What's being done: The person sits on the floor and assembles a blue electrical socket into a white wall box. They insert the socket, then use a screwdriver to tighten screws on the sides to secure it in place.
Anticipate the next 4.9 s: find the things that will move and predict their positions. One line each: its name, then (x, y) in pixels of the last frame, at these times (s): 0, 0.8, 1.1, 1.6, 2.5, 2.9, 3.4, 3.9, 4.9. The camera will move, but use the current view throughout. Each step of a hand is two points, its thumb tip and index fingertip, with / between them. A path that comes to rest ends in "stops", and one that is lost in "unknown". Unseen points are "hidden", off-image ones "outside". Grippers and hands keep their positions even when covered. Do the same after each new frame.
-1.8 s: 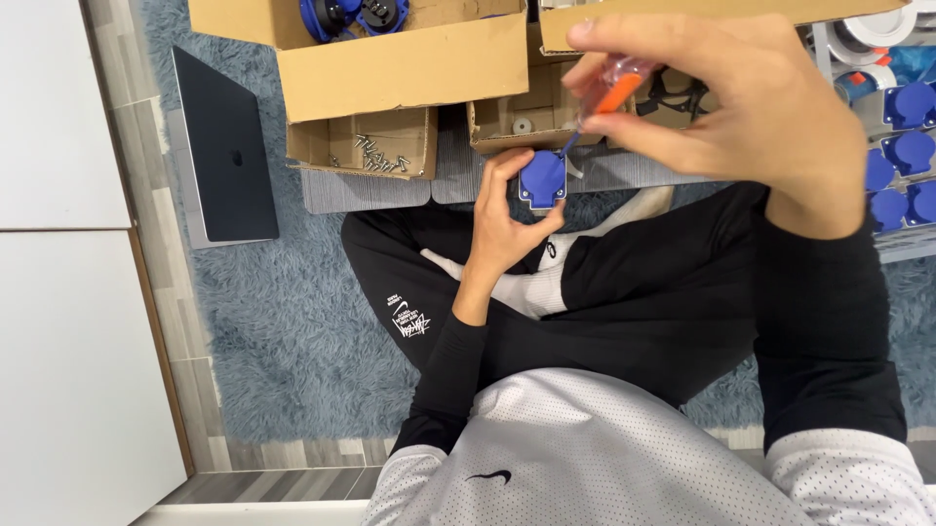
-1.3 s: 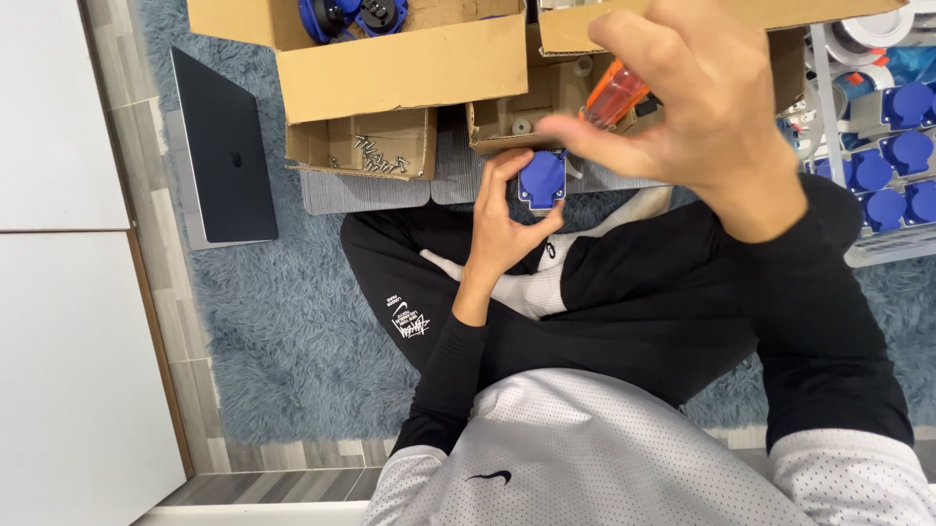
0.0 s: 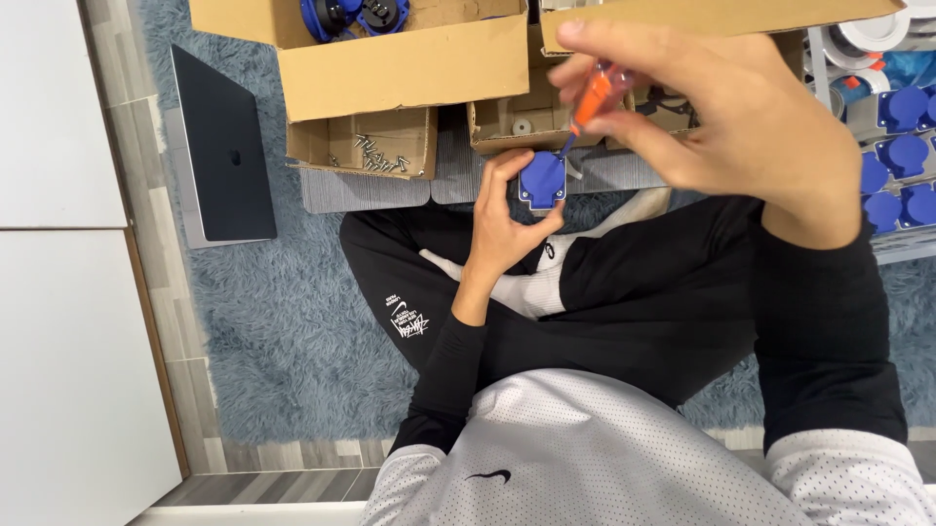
orange-handled screwdriver: (589, 108) (598, 112) (599, 102) (598, 107) (605, 100) (606, 104) (746, 104) (567, 338) (537, 355)
blue socket in white wall box: (543, 178) (544, 179) (543, 179) (543, 179) (543, 179) (544, 179) (542, 179) (545, 183) (569, 230)
left hand: (559, 205)/(530, 155) (560, 203)/(531, 156) (561, 204)/(530, 156) (561, 204)/(530, 157) (560, 203)/(531, 157) (561, 204)/(530, 159) (561, 204)/(528, 156) (561, 209)/(547, 151) (586, 271)/(566, 215)
right hand: (590, 114)/(569, 35) (619, 118)/(568, 46) (556, 108)/(574, 37) (607, 123)/(578, 23) (614, 118)/(583, 16) (564, 100)/(586, 32) (832, 18)/outside (522, 329)/(543, 320) (619, 232)/(568, 225)

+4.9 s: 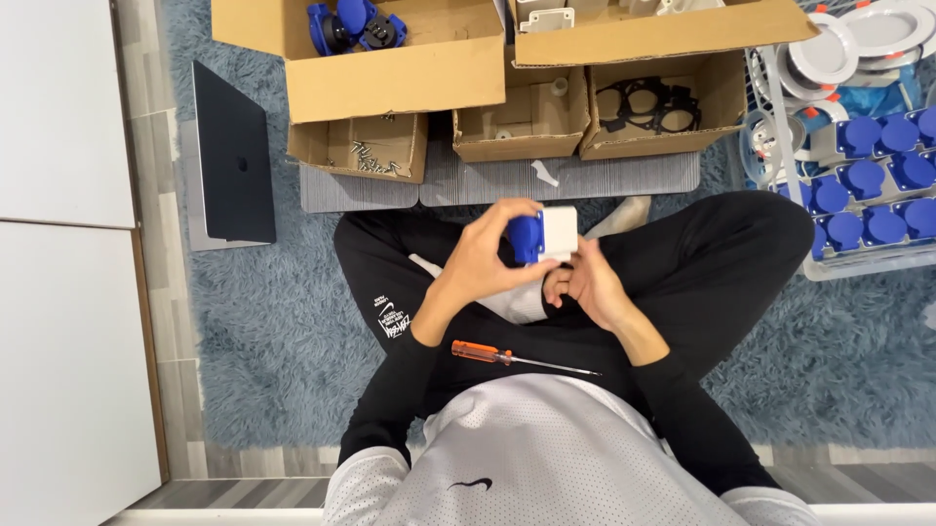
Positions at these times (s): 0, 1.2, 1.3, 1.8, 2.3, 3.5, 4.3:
blue socket in white wall box: (544, 235) (526, 274) (529, 272) (525, 283) (522, 300) (511, 270) (503, 242)
left hand: (555, 268)/(536, 216) (534, 292)/(524, 248) (536, 296)/(524, 250) (523, 292)/(520, 255) (528, 333)/(510, 267) (501, 277)/(503, 236) (498, 259)/(494, 213)
right hand: (593, 240)/(547, 235) (551, 269)/(543, 240) (551, 263)/(540, 243) (532, 304)/(528, 267) (539, 304)/(537, 263) (519, 298)/(508, 269) (510, 270)/(504, 223)

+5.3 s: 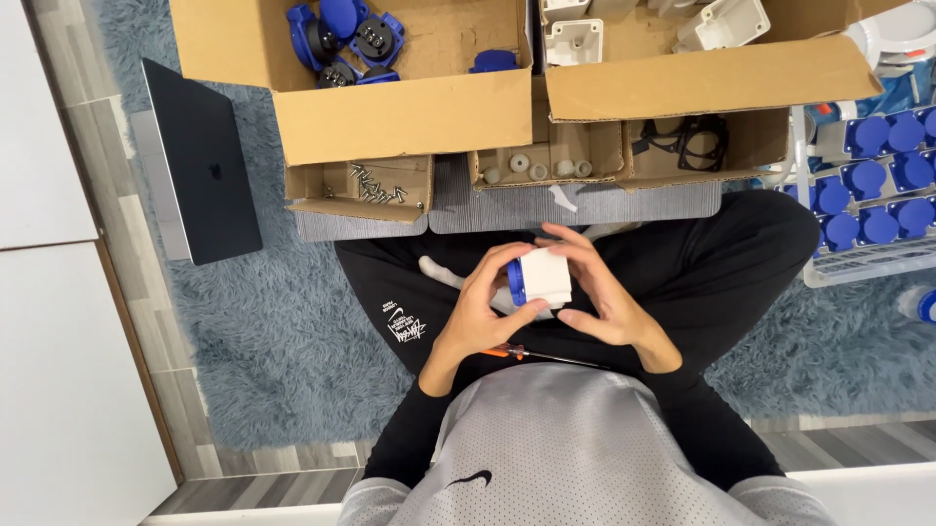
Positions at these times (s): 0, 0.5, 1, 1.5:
right hand: (554, 314)/(548, 251) (546, 312)/(546, 261) (549, 296)/(550, 239) (551, 316)/(549, 239)

